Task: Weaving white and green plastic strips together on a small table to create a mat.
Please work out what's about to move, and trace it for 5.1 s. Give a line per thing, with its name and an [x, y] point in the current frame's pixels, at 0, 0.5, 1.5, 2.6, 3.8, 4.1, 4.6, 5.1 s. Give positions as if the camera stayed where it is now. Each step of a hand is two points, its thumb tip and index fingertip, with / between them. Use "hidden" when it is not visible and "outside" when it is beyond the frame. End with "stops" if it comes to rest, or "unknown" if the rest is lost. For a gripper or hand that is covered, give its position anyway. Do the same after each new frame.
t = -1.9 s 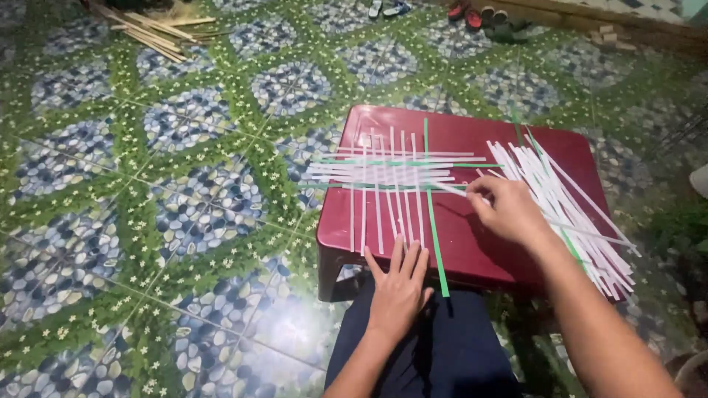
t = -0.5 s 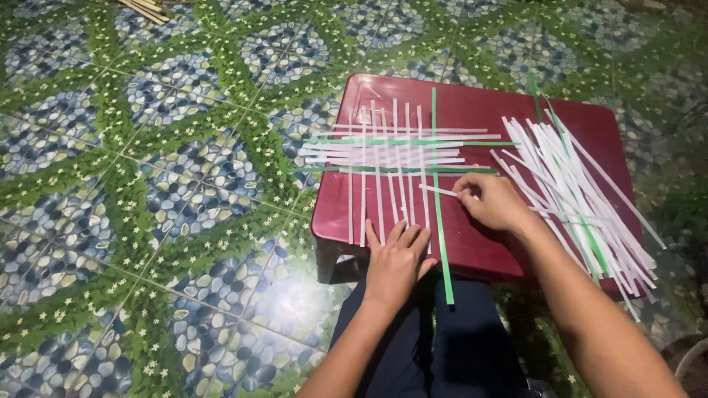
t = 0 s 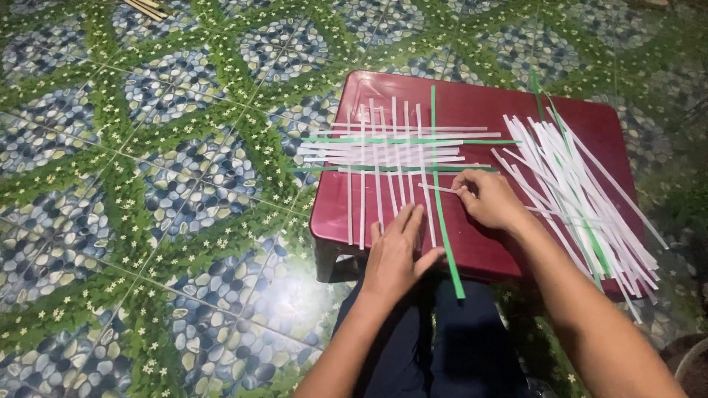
white plastic strip: [518, 207] [515, 203] [505, 195] [506, 174] [503, 175] [500, 177] [486, 182] [476, 185]
left hand: [443, 253]/[421, 207] [438, 224]/[417, 190] [426, 227]/[417, 197] [418, 242]/[408, 202] [409, 219]/[410, 202] [406, 216]/[404, 186] [409, 218]/[408, 192] [409, 217]/[408, 191]
right hand: [459, 192]/[455, 190] [457, 191]/[454, 190] [451, 190]/[446, 191] [451, 188]/[445, 183] [452, 189]/[446, 183] [450, 192]/[444, 186] [447, 193]/[443, 174] [454, 188]/[452, 178]

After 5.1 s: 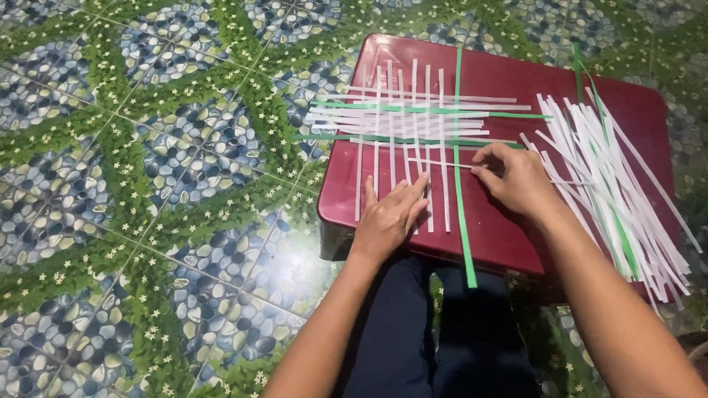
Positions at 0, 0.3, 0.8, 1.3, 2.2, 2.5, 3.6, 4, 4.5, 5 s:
left hand: [427, 203]/[428, 175] [426, 203]/[428, 174] [427, 203]/[428, 175] [426, 203]/[427, 176] [442, 256]/[430, 199] [403, 225]/[401, 193] [401, 205]/[401, 197] [405, 204]/[409, 198] [398, 197]/[400, 194] [403, 201]/[405, 195]
right hand: [478, 173]/[476, 162] [479, 171]/[480, 161] [477, 169]/[481, 160] [482, 172]/[491, 158] [476, 174]/[470, 162] [475, 170]/[469, 158] [476, 165]/[471, 157] [475, 166]/[470, 158] [476, 167]/[470, 157] [480, 172]/[475, 155]

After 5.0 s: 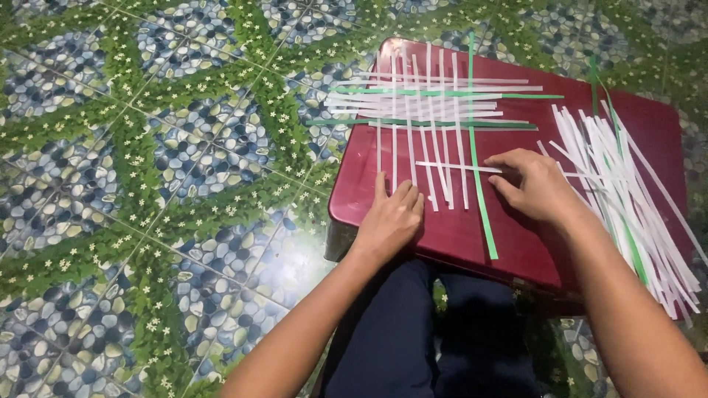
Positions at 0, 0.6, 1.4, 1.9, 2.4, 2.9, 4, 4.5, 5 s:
white plastic strip: [513, 171] [508, 173] [505, 170] [508, 169] [505, 169] [503, 168] [486, 176] stops
left hand: [415, 205]/[418, 198] [413, 186]/[405, 163] [393, 175]/[396, 149] stops
right hand: [494, 179]/[490, 162] [439, 181]/[433, 168] [414, 198]/[412, 172] [423, 192]/[422, 158] [419, 196]/[417, 161] [437, 187]/[428, 162] [423, 169]/[425, 147] [422, 173]/[417, 153] [433, 168]/[429, 160]

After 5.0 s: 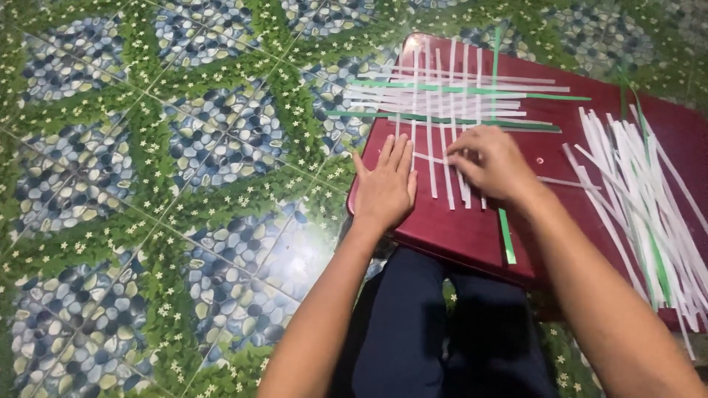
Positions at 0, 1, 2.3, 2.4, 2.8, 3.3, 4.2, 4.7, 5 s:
white plastic strip: [504, 174] [499, 155] [485, 151] [485, 151] [484, 153] [484, 154] [482, 155] [482, 155] [486, 150]
left hand: [415, 173]/[411, 144] [414, 172]/[411, 143] [392, 170]/[390, 158] [388, 168]/[387, 157] [398, 173]/[391, 145] [391, 167]/[369, 146] [399, 173]/[402, 158] [442, 195]/[448, 160] [441, 202]/[448, 172]
right hand: [451, 163]/[448, 155] [499, 162]/[499, 151] [408, 155]/[399, 147] [408, 154]/[399, 147] [413, 153]/[399, 148] [413, 152]/[400, 146] [429, 144]/[416, 120] [450, 163]/[444, 155] [450, 150]/[450, 142]

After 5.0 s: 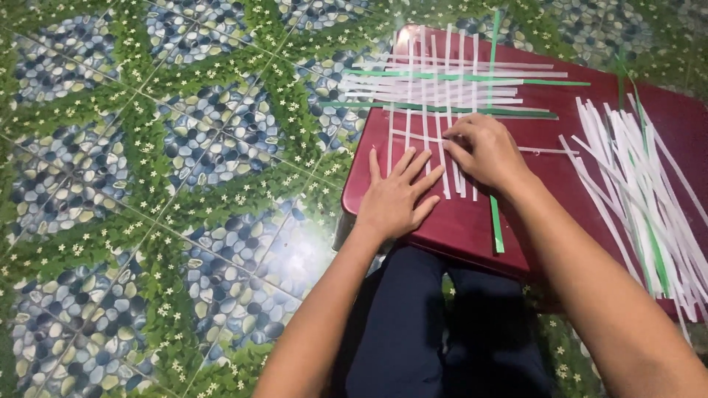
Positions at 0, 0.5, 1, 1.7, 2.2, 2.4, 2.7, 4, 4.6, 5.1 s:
white plastic strip: [483, 145] [475, 123] [476, 116] [468, 119] [467, 119] [460, 118] stops
left hand: [438, 199]/[445, 168] [437, 201]/[446, 172] [442, 198]/[449, 168] [437, 200]/[449, 171] [438, 200]/[450, 172] [438, 199]/[448, 172] [437, 195]/[445, 172] [475, 187]/[465, 145] stops
right hand: [447, 146]/[446, 137] [446, 125]/[453, 112] [502, 109]/[503, 96] [549, 129]/[555, 116] [545, 134]/[550, 120] [537, 130]/[543, 119] [531, 128]/[539, 118] [457, 124]/[459, 120] [455, 125]/[460, 119] [550, 135]/[547, 122]

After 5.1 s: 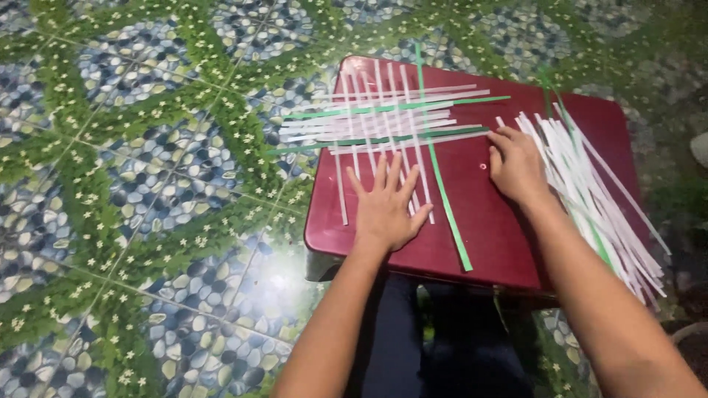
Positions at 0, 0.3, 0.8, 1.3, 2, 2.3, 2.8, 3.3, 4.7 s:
right hand: [492, 148]/[488, 136] [491, 154]/[484, 135] [486, 162]/[473, 141] [437, 143]/[434, 126] [398, 150]/[398, 142] [447, 138]/[448, 111] [525, 172]/[525, 163] [568, 161]/[562, 154] [418, 159]/[421, 160]

